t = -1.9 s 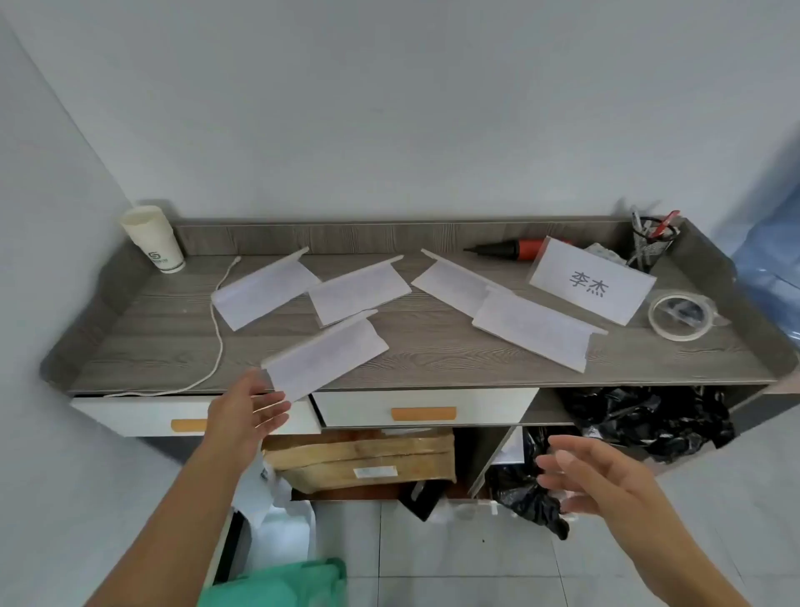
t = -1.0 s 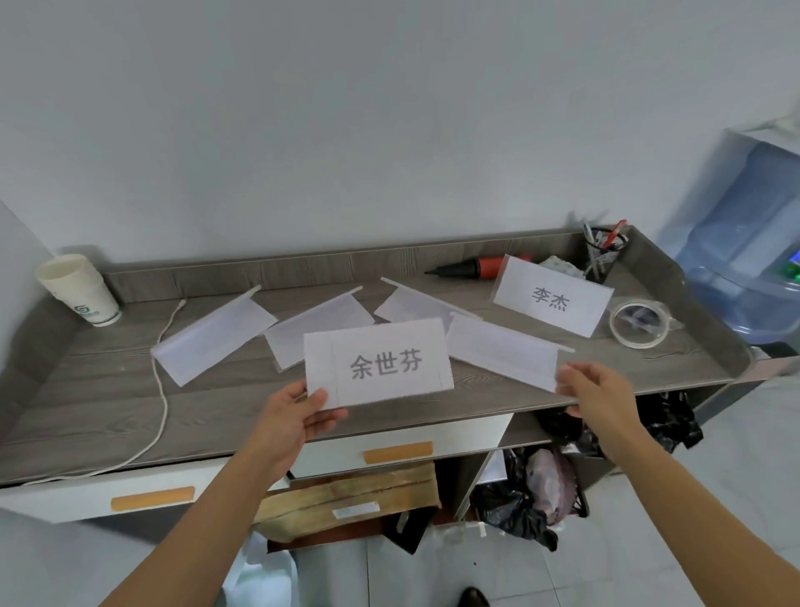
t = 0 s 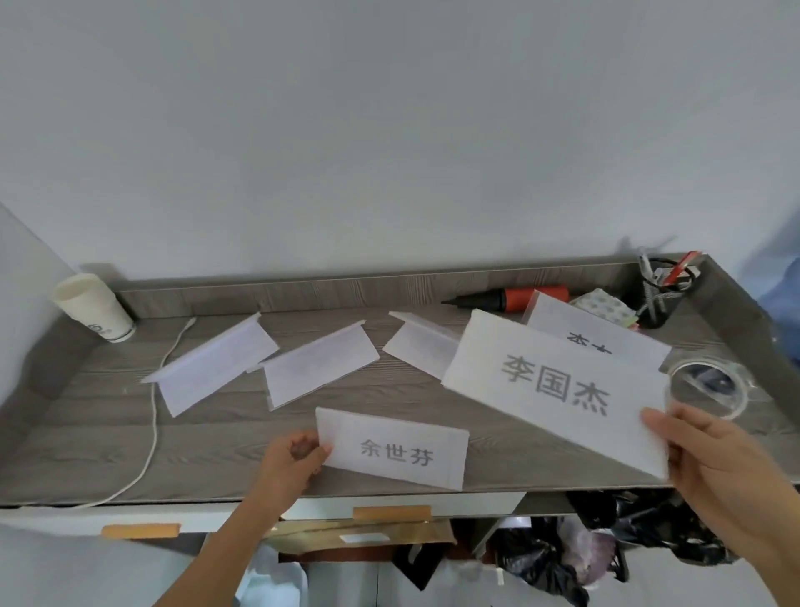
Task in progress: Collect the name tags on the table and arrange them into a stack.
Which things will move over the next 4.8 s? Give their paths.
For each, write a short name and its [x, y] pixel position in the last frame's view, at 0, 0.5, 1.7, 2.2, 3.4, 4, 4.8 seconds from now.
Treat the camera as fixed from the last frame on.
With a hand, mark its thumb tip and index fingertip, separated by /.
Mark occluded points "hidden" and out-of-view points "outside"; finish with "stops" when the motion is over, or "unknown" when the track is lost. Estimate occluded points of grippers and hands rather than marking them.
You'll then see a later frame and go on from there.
name tag 李国杰: [556, 390] [385, 442] [380, 442] [380, 442] hidden hidden hidden
name tag 张春源: [421, 345] [421, 345] [453, 315] [400, 397] [415, 431] stops
name tag 李杰: [598, 333] [598, 333] [598, 333] [598, 333] [598, 333] [589, 345] [438, 365]
left hand: [330, 443]/[333, 441] [304, 389]/[326, 403] [331, 391]/[334, 379] [320, 354]/[325, 348] [359, 373]/[359, 345] [548, 312]/[530, 297] [347, 349]/[345, 340]
right hand: [641, 415]/[629, 418] [443, 449]/[440, 460] [504, 326]/[505, 318] [472, 398]/[469, 386] [530, 376]/[532, 375] [636, 364]/[633, 359] [505, 343]/[499, 364]

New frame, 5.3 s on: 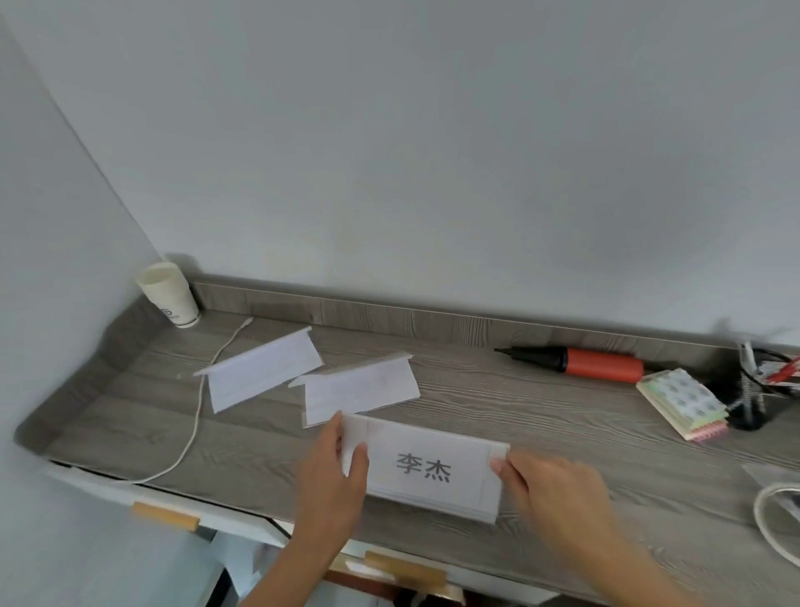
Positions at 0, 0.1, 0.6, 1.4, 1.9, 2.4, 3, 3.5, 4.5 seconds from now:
name tag 李杰: [424, 468] [422, 465] [407, 466] [407, 466] hidden hidden hidden hidden hidden
name tag 左亮平: [359, 389] [359, 389] [354, 388] [416, 399] [403, 457] [378, 460] [378, 460] [378, 460] hidden
name tag 左铉封: [261, 369] [261, 369] [261, 369] [261, 369] [261, 369] [261, 369] [277, 339] [414, 356] [428, 458]
left hand: [361, 444]/[340, 412] [356, 440]/[350, 415] [301, 376]/[309, 383] [343, 402]/[352, 383] [344, 434]/[338, 387] [175, 375]/[187, 392] [217, 363]/[216, 357] [289, 365]/[294, 352] [350, 421]/[340, 392]
right hand: [497, 460]/[524, 495] [492, 450]/[529, 481] [413, 355]/[415, 374] [517, 389]/[505, 369] [494, 448]/[495, 438] [364, 404]/[374, 378] [322, 408]/[344, 401] [476, 331]/[473, 319] [519, 431]/[521, 437]

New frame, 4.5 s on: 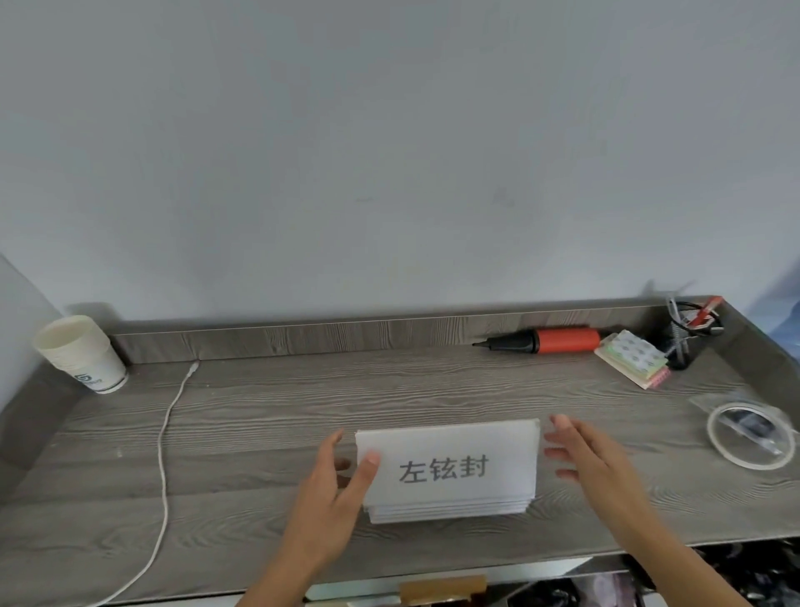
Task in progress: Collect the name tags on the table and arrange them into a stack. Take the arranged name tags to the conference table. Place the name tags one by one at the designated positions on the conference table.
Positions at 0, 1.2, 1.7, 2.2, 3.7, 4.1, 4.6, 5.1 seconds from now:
name tag 左铉封: [448, 467] outside hidden hidden hidden hidden hidden hidden
left hand: [384, 450]/[350, 422] outside unknown
right hand: [561, 415]/[542, 421] outside unknown

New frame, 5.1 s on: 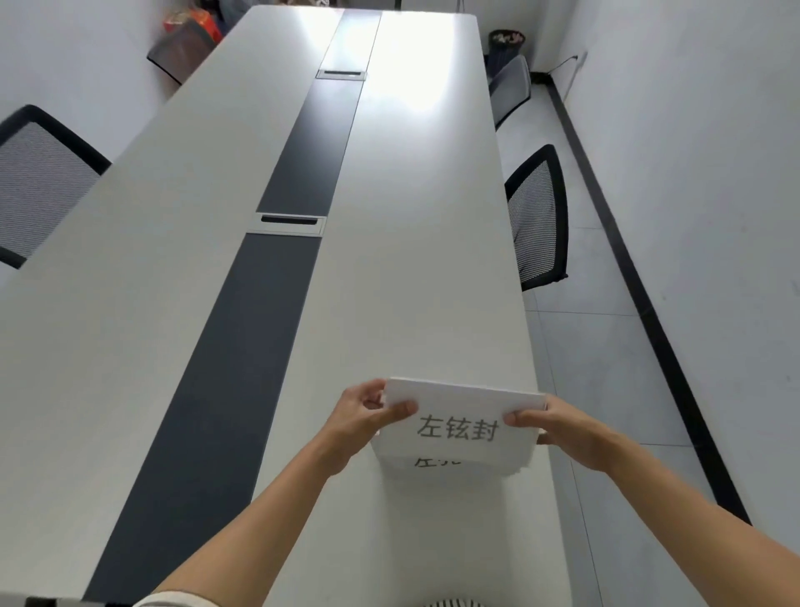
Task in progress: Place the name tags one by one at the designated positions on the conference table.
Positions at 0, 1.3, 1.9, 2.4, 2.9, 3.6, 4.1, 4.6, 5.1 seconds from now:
name tag 李杰: hidden [506, 447] [506, 447] [506, 447] [506, 447] [506, 447] [506, 447] [483, 451] [461, 454]
name tag 左亮平: [450, 464] [450, 464] [450, 464] [450, 464] [450, 464] [450, 464] [388, 466] [403, 437] [334, 480]
name tag 左铉封: [459, 427] [290, 303] [229, 312] [235, 308] [241, 301] [253, 301] stops
left hand: [417, 408]/[411, 396] [232, 398]/[231, 404] [209, 413]/[189, 398] [209, 416]/[191, 400] [210, 416]/[191, 400] [252, 409]/[258, 417] [299, 459]/[303, 480] [329, 432]/[345, 432] [292, 463]/[305, 466]
right hand: [501, 422]/[491, 409] [318, 298]/[328, 298] [255, 321]/[253, 301] [243, 305]/[247, 283] [254, 296]/[253, 281] [358, 378]/[371, 363] [398, 450]/[393, 420] [446, 401]/[435, 385] [494, 472]/[497, 420]

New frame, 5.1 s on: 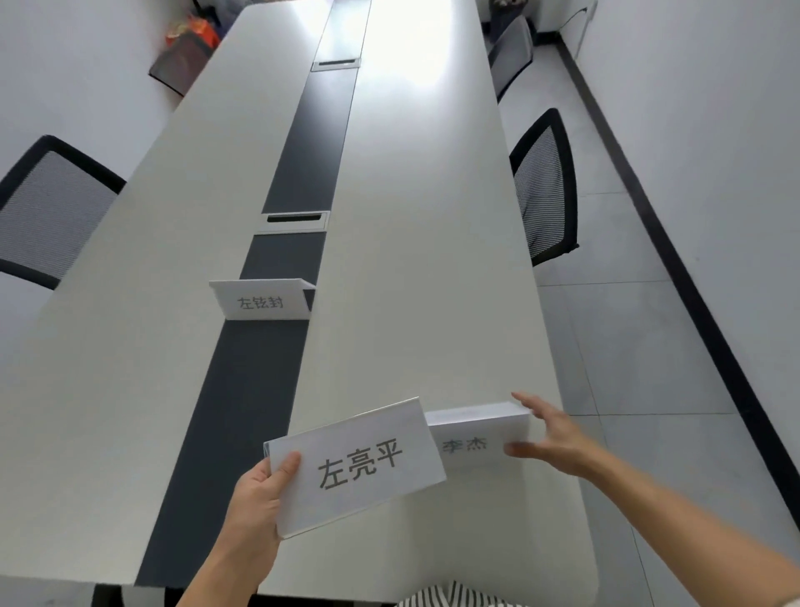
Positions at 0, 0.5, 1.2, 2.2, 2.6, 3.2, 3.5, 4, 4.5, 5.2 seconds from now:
name tag 李杰: [478, 436] [476, 416] [432, 399] outside outside outside outside outside outside outside
name tag 左亮平: [356, 467] [358, 448] [276, 581] hidden outside outside outside outside outside outside
left hand: [299, 453]/[313, 455] [277, 431]/[293, 433] outside unknown
right hand: [502, 451]/[508, 399] [485, 412]/[493, 374] [494, 410]/[481, 408] unknown

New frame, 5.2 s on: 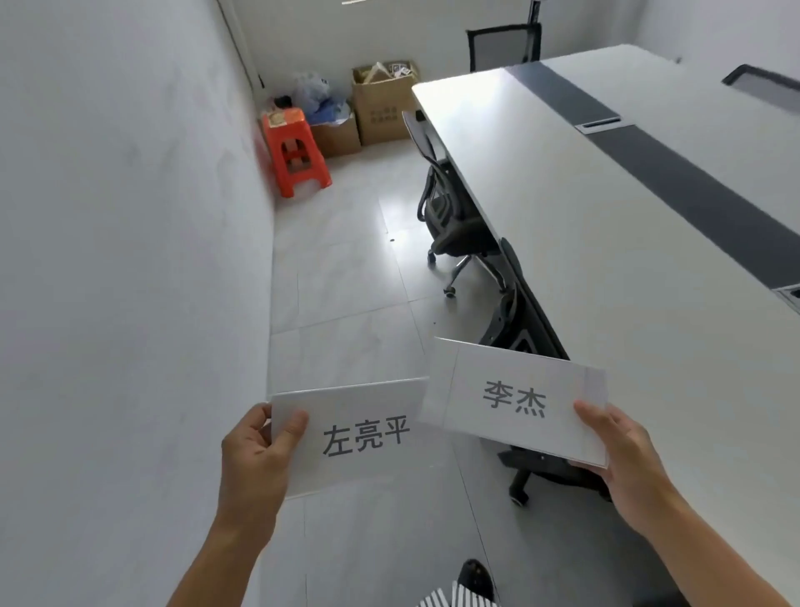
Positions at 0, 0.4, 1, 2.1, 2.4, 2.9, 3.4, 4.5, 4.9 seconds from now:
name tag 李杰: [515, 400] [566, 293] [687, 293] [762, 310] [760, 302] [765, 299] [765, 299] hidden hidden
name tag 左亮平: [359, 436] [422, 265] [519, 177] [600, 197] [596, 198] [582, 176] [465, 135] [347, 98] [355, 89]
left hand: [301, 413]/[304, 416] [387, 239]/[388, 242] [502, 151]/[506, 152] [591, 169]/[589, 173] [587, 171]/[585, 174] [567, 150]/[568, 155] [443, 112]/[445, 115] [322, 94]/[325, 100] [340, 84]/[343, 81]
right hand: [577, 409]/[558, 401] [606, 278]/[600, 282] [705, 280]/[701, 291] [784, 304]/outside [776, 292]/outside [727, 224]/[748, 225] [532, 118]/[519, 139] [377, 91]/[370, 95] [379, 91]/[373, 91]

